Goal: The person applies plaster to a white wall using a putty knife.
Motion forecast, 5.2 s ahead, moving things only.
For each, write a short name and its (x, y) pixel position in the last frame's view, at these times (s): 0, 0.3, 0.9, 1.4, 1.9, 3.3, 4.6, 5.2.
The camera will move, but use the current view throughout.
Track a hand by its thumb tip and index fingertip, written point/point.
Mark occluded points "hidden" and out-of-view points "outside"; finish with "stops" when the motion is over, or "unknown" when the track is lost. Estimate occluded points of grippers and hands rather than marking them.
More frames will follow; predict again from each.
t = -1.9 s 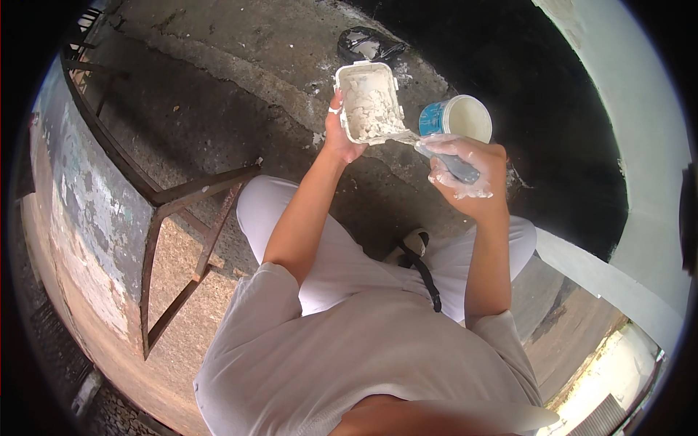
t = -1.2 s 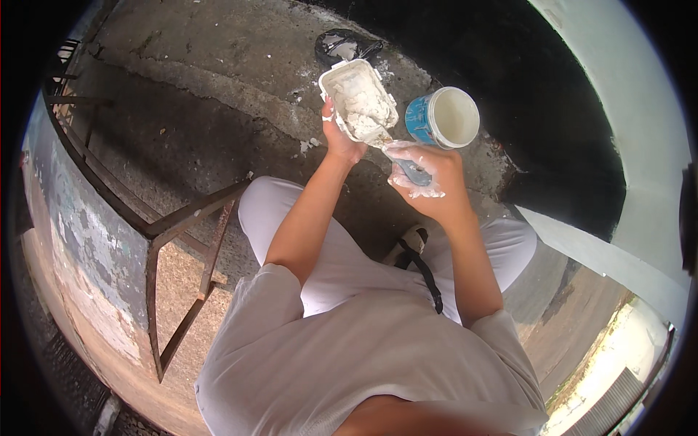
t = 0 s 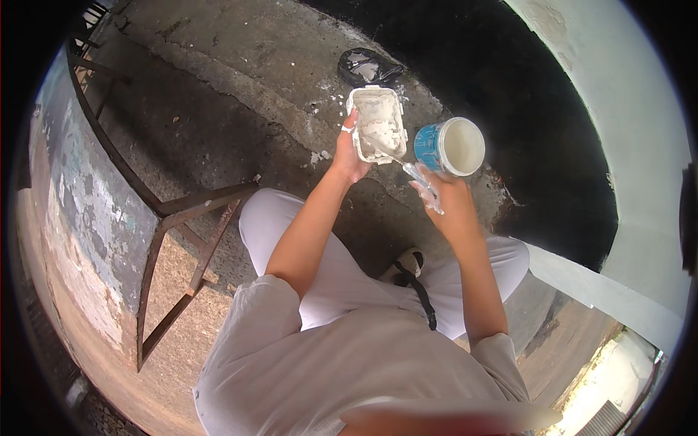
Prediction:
small white rectangular plaster tub: (377, 123) (371, 121) (366, 136) (376, 129) (385, 112) (397, 128) (385, 127) (393, 134)
putty knife with blue-grey handle: (404, 166) (410, 177) (431, 170) (469, 163) (455, 161) (425, 161) (417, 158) (420, 163)
left hand: (350, 107)/(379, 103) (346, 106)/(373, 101) (343, 129)/(370, 116) (365, 125)/(378, 113) (377, 110)/(382, 99) (382, 122)/(397, 112) (360, 123)/(384, 111) (370, 125)/(393, 119)
right hand: (420, 188)/(419, 167) (437, 204)/(427, 181) (443, 185)/(440, 184) (475, 187)/(481, 182) (460, 178)/(464, 161) (446, 202)/(430, 169) (429, 181)/(422, 163) (430, 176)/(423, 160)

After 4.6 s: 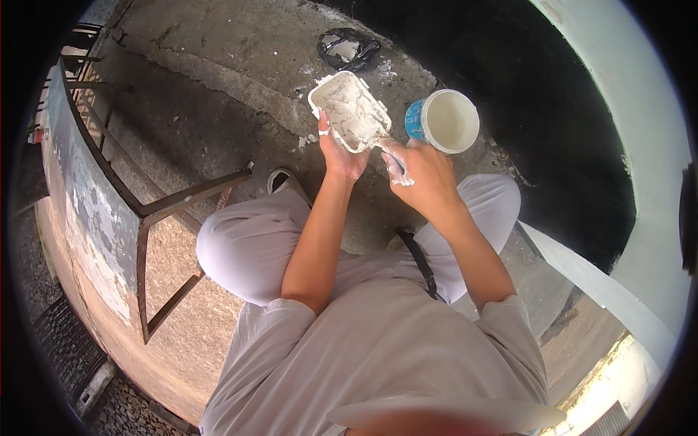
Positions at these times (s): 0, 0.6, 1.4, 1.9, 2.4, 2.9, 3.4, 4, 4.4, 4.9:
small white rectangular plaster tub: (349, 111) (361, 117) (354, 126) (362, 134) (356, 136) (358, 132) (362, 133) (361, 124) (364, 125) (351, 113)
putty knife with blue-grey handle: (380, 141) (388, 145) (377, 155) (380, 165) (371, 169) (376, 162) (382, 163) (383, 157) (387, 157) (385, 142)
white bucket with blue label: (444, 121) (444, 121) (445, 122) (433, 118) (427, 118) (430, 113) (440, 114) (432, 106) (435, 109) (450, 128)
left hand: (318, 111)/(350, 94) (332, 110)/(363, 100) (324, 121)/(357, 106) (335, 124)/(363, 116) (328, 124)/(363, 118) (331, 121)/(363, 114) (340, 121)/(367, 114) (331, 117)/(363, 106) (336, 118)/(370, 107) (321, 112)/(354, 95)
right hand: (393, 165)/(387, 146) (399, 159)/(392, 142) (459, 138)/(464, 143) (450, 132)/(455, 132) (449, 131)/(465, 133) (449, 129)/(468, 126) (437, 126)/(456, 103) (468, 111)/(480, 116) (451, 126)/(456, 130) (429, 155)/(448, 123)

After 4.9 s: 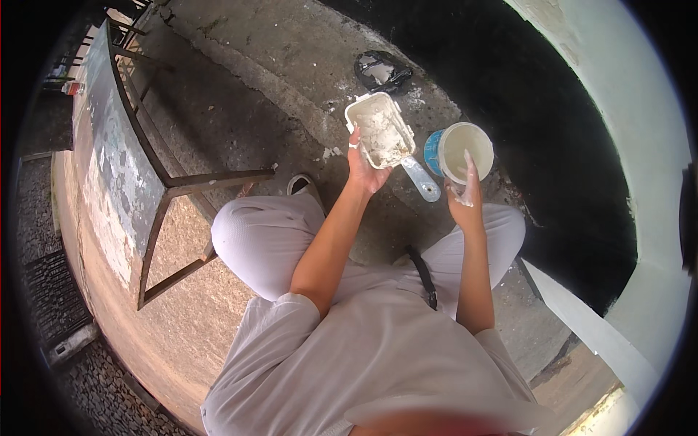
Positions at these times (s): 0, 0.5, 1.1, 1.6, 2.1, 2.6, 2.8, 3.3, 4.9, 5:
small white rectangular plaster tub: (380, 130) (383, 129) (396, 138) (402, 145) (391, 137) (380, 128) (390, 129) stops
putty knife with blue-grey handle: (407, 161) (419, 175) (426, 161) (431, 151) (424, 153) (420, 163) (412, 165) (413, 179) (420, 156) (421, 158)
left hand: (352, 123)/(385, 113) (355, 123)/(388, 111) (375, 127)/(404, 122) (383, 123)/(413, 130) (375, 127)/(397, 125) (354, 122)/(385, 112) (363, 124)/(394, 117) (363, 128)/(396, 122) (376, 127)/(393, 119) (371, 123)/(394, 114)
right hand: (446, 181)/(468, 153) (410, 179)/(426, 185) (421, 161)/(438, 164) (421, 157)/(433, 149) (419, 149)/(435, 158) (416, 164)/(431, 171) (406, 169)/(421, 171) (400, 192)/(410, 186) (417, 140)/(431, 161) (425, 140)/(437, 161)

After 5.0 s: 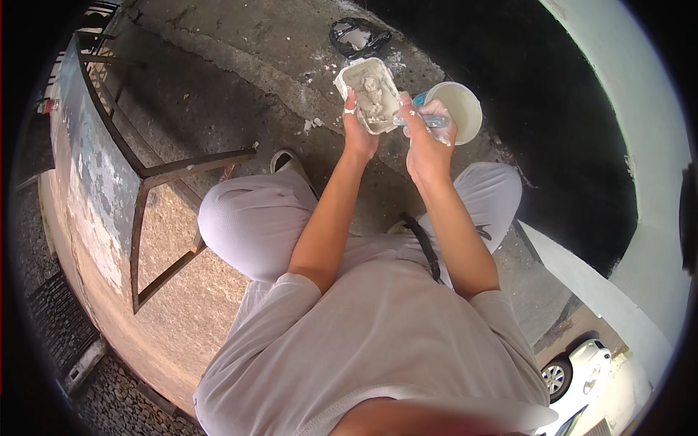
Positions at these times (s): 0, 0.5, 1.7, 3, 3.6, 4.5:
small white rectangular plaster tub: (370, 96) (357, 95) (355, 68) (360, 81) (357, 73) (366, 90)
putty knife with blue-grey handle: (401, 119) (396, 136) (372, 99) (374, 116) (376, 108) (372, 116)
left hand: (346, 90)/(370, 80) (324, 89)/(361, 72) (320, 59)/(354, 48) (321, 73)/(360, 59) (319, 65)/(356, 52) (333, 82)/(367, 74)
right hand: (404, 100)/(419, 121) (385, 146)/(407, 139) (383, 119)/(378, 92) (379, 142)/(373, 112) (381, 134)/(376, 101) (373, 131)/(367, 105)

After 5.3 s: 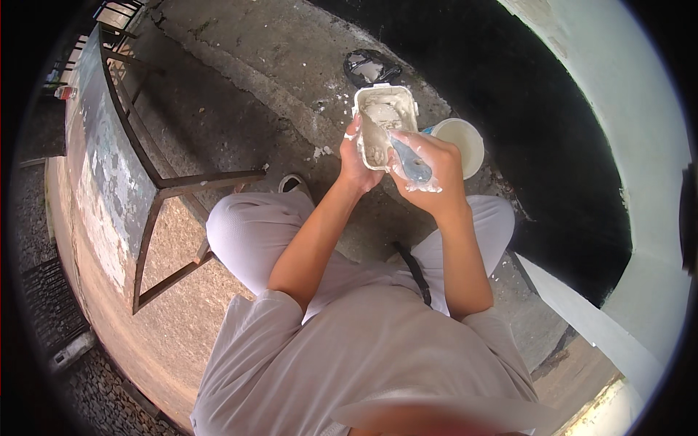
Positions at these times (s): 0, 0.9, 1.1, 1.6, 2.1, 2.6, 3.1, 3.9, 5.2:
small white rectangular plaster tub: (386, 124) (387, 133) (387, 134) (384, 125) (381, 160) (384, 159) (388, 161) stops
putty knife with blue-grey handle: (394, 144) (407, 143) (418, 133) (419, 134) (396, 168) (392, 171) (398, 170) stops
left hand: (353, 114)/(386, 107) (359, 120)/(391, 113) (357, 120)/(387, 114) (369, 110)/(384, 115) (389, 148)/(382, 145) (389, 159)/(388, 140) (368, 173)/(387, 138) (370, 167)/(397, 141) (370, 169)/(398, 143)
right hand: (394, 158)/(393, 133) (405, 155)/(405, 137) (411, 145)/(414, 131) (421, 138)/(420, 131) (390, 170)/(397, 162) (386, 174)/(391, 175) (388, 171)/(397, 168) (392, 167)/(398, 167) (393, 162)/(399, 164)

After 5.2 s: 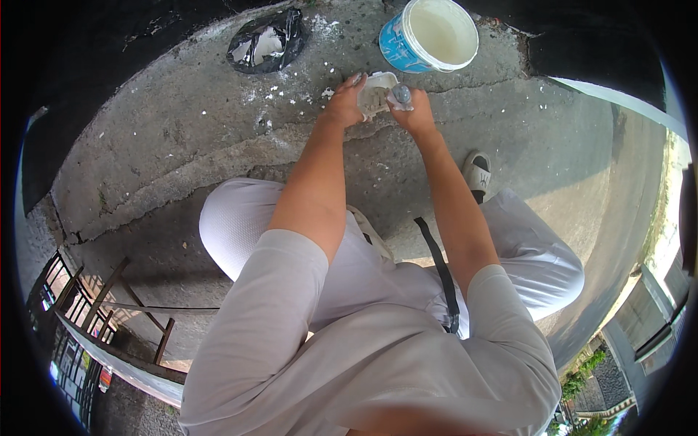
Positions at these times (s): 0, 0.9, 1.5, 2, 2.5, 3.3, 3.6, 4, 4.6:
right hand: (386, 98)/(392, 93) (392, 101)/(399, 97) (389, 98)/(394, 95) (394, 97)/(400, 95) (400, 97)/(405, 93) (400, 102)/(403, 96) (398, 95)/(402, 91) (390, 105)/(395, 102) (378, 99)/(384, 95)

